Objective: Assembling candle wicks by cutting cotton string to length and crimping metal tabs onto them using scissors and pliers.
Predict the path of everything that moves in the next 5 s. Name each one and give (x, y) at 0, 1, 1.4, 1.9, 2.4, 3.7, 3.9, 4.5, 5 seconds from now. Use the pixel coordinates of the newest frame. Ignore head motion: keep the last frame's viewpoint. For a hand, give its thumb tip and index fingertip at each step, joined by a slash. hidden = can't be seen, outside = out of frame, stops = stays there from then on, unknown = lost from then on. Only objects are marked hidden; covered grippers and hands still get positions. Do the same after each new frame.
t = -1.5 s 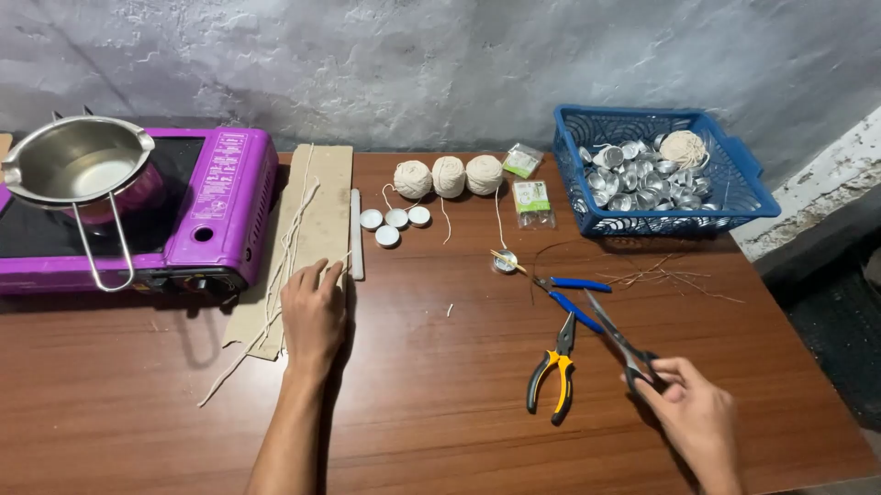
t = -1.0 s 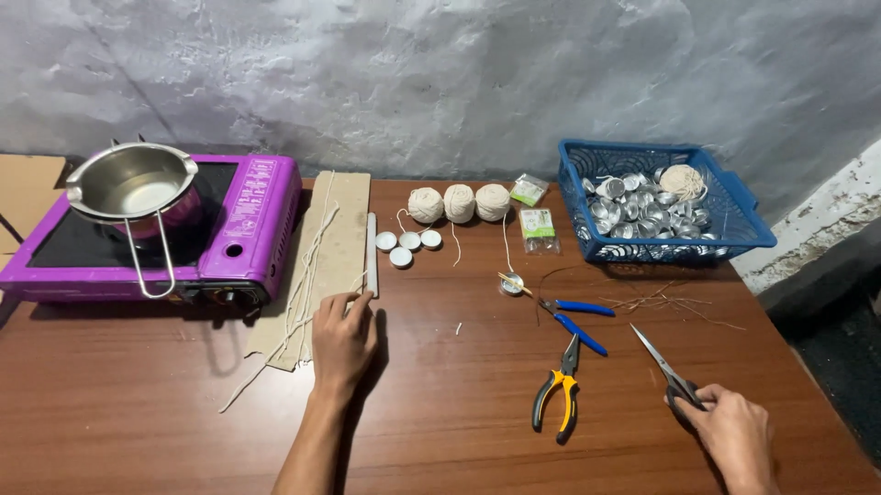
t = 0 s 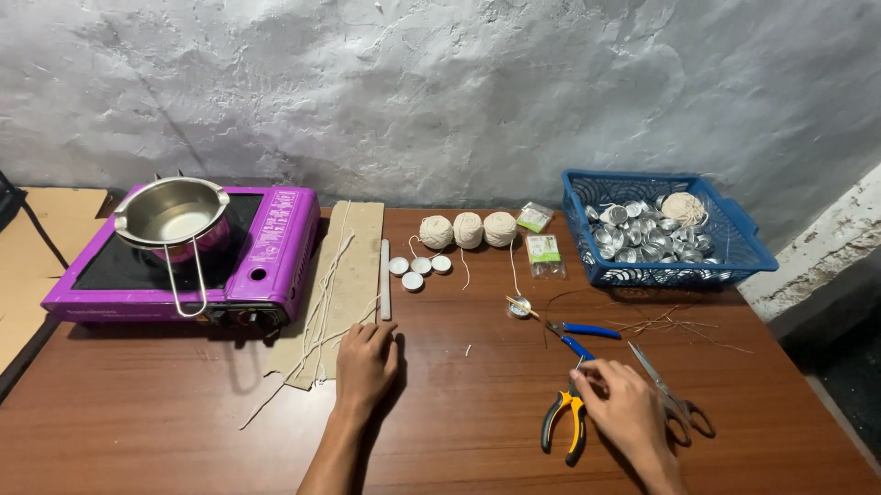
right hand: (575, 379)/(583, 372) (546, 296)/(542, 265) (546, 290)/(549, 264) (546, 288)/(551, 269) (549, 282)/(548, 268) (555, 282)/(557, 278) (555, 287)/(557, 282) (560, 281)/(558, 278) (571, 302)/(574, 301)

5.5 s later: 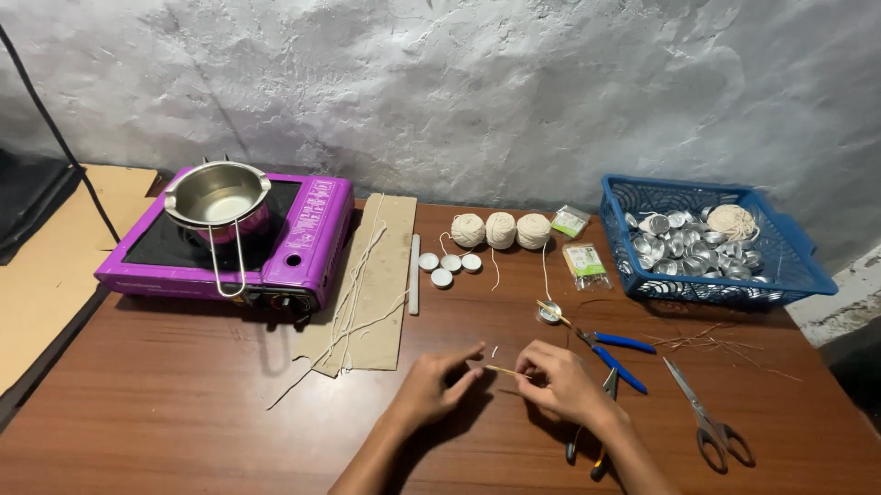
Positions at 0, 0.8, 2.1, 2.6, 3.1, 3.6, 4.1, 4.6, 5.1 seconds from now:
pair of wooden toothpicks: (501, 368) (493, 367) (482, 354) (484, 355) (480, 346) (483, 350) stops
short white wick piece: (493, 351) (493, 351) (493, 351) (493, 351) (493, 351) (510, 351) stops
left hand: (479, 374)/(485, 345) (479, 368)/(484, 369) (468, 355)/(474, 360) (470, 356)/(476, 361) (469, 352)/(471, 350) (465, 352)/(468, 358) stops
right hand: (518, 379)/(521, 382) (508, 373)/(505, 374) (503, 354)/(496, 353) (501, 353)/(496, 356) (499, 359)/(496, 353) (517, 356)/(514, 356) (516, 353)/(513, 355) (518, 352)/(516, 353) (511, 356)/(510, 354)

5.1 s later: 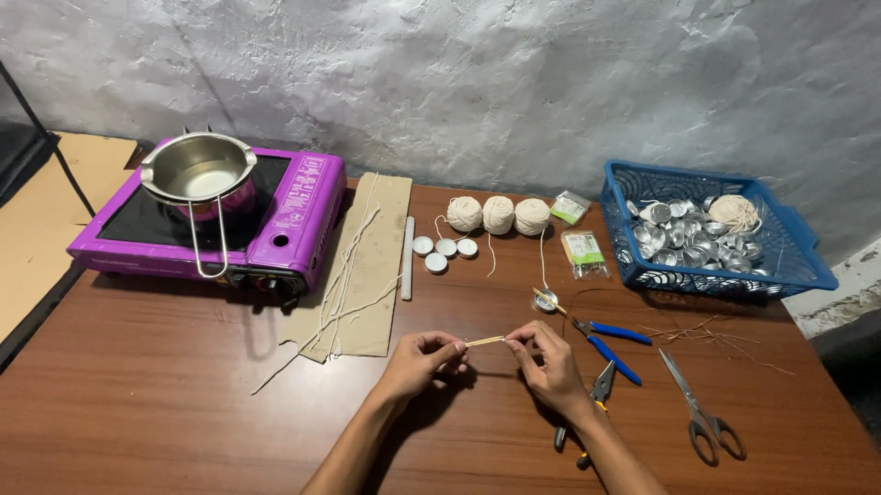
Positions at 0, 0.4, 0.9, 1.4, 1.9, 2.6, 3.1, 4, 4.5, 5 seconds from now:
pair of wooden toothpicks: (483, 341) (483, 344) (484, 344) (490, 345) (486, 346) (479, 358) (486, 356) (485, 362) stops
short white wick piece: (507, 338) (505, 338) (505, 341) (495, 347) (487, 347) (485, 357) hidden hidden hidden hidden
left hand: (465, 344)/(465, 350) (465, 345)/(466, 351) (465, 344)/(467, 352) (472, 347)/(472, 354) (468, 349)/(469, 357) (470, 357)/(466, 364) (480, 366)/(484, 344) (484, 369)/(480, 373) (485, 368)/(488, 366) (485, 367)/(481, 374)
right hand: (508, 345)/(508, 343) (511, 342)/(510, 342) (507, 346)/(506, 344) (497, 351)/(493, 351) (506, 357)/(501, 332) (493, 366)/(487, 353) (498, 365)/(492, 350) (492, 371)/(488, 360) stops

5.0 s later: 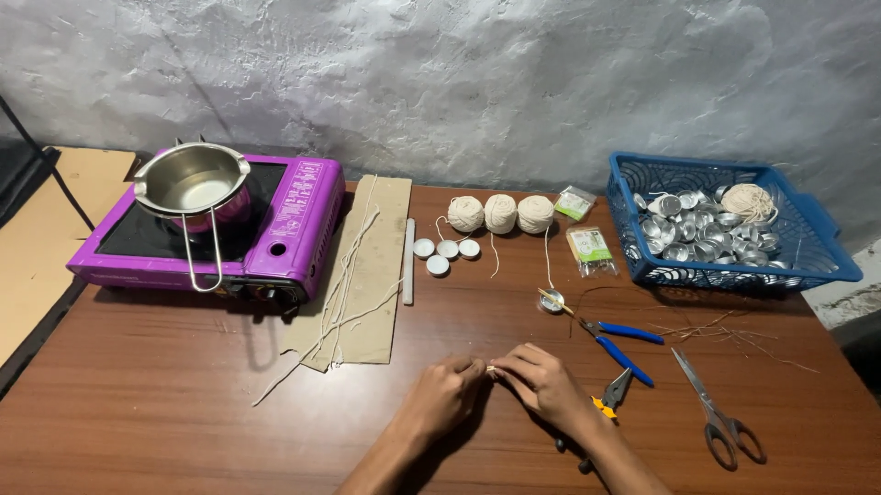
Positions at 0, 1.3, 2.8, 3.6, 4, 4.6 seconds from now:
thin copper wire strand: hidden hidden (595, 291) (591, 292) (586, 283) (639, 289)
left hand: (488, 373)/(484, 380) (491, 371)/(481, 379) (480, 362)/(485, 362) (480, 361)/(478, 371) (479, 360)/(481, 367) (479, 362)/(484, 363)
right hand: (497, 374)/(490, 362) (497, 370)/(492, 365) (595, 309)/(598, 309) (593, 303)/(590, 294) (588, 288)/(583, 286) (648, 281)/(646, 275)

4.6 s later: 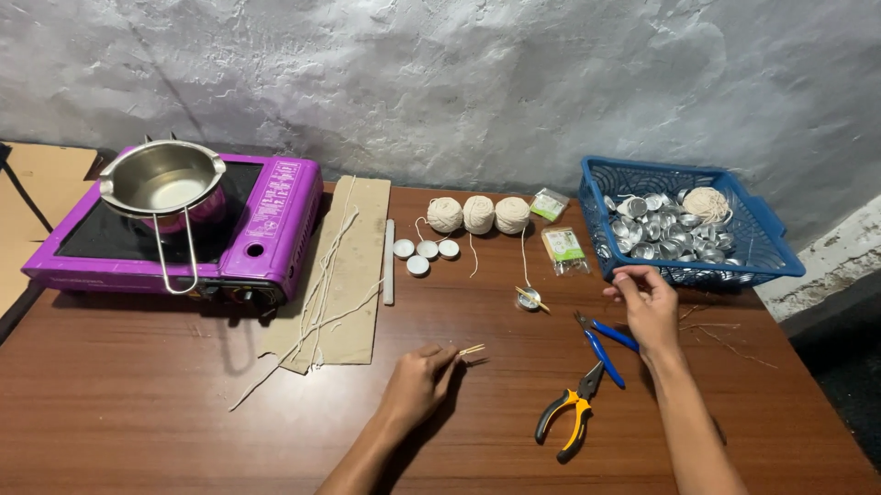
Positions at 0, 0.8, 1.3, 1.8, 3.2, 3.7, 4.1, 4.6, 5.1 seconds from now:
pair of wooden toothpicks: (469, 351) (471, 351) (472, 350) (470, 350) (459, 338) (441, 320) stops
thin copper wire strand: (610, 286) (598, 310) (601, 311) (621, 302) (784, 256) (578, 330) (534, 362) (515, 399) (508, 405)
left hand: (460, 359)/(464, 360) (461, 361)/(462, 367) (460, 359)/(461, 368) (461, 360)/(469, 352) (448, 348)/(454, 343) (430, 335)/(438, 329) (430, 334)/(435, 326) stops
right hand: (618, 278)/(616, 273) (600, 330)/(592, 317) (605, 332)/(602, 325) (630, 332)/(618, 315) (810, 261)/(791, 237) (591, 334)/(585, 323) (547, 354)/(539, 351) (548, 390)/(544, 385) (477, 427)/(502, 361)

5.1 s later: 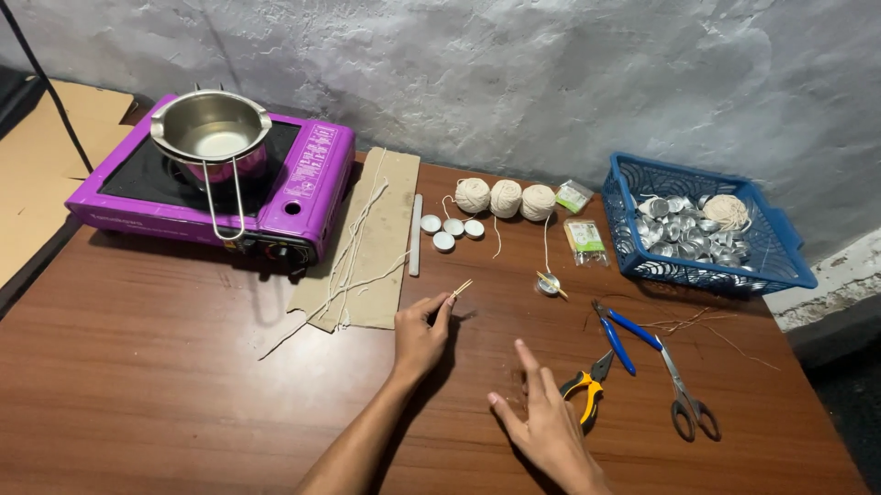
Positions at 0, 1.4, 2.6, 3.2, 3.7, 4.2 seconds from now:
pair of wooden toothpicks: (460, 289) (467, 293) (484, 314) (486, 327) (486, 332) (489, 338)
thin copper wire strand: (523, 378) (538, 386) (511, 357) (511, 375) (519, 392) (533, 405)
left hand: (450, 301)/(454, 295) (457, 305)/(460, 296) (474, 326)/(480, 324) (482, 338)/(481, 341) (483, 341)/(487, 340) (478, 350)/(494, 342)
right hand: (492, 396)/(521, 337) (562, 383)/(563, 337) (504, 325)/(502, 329) (498, 333)/(495, 323) (494, 345)/(491, 330) (498, 347)/(493, 339)

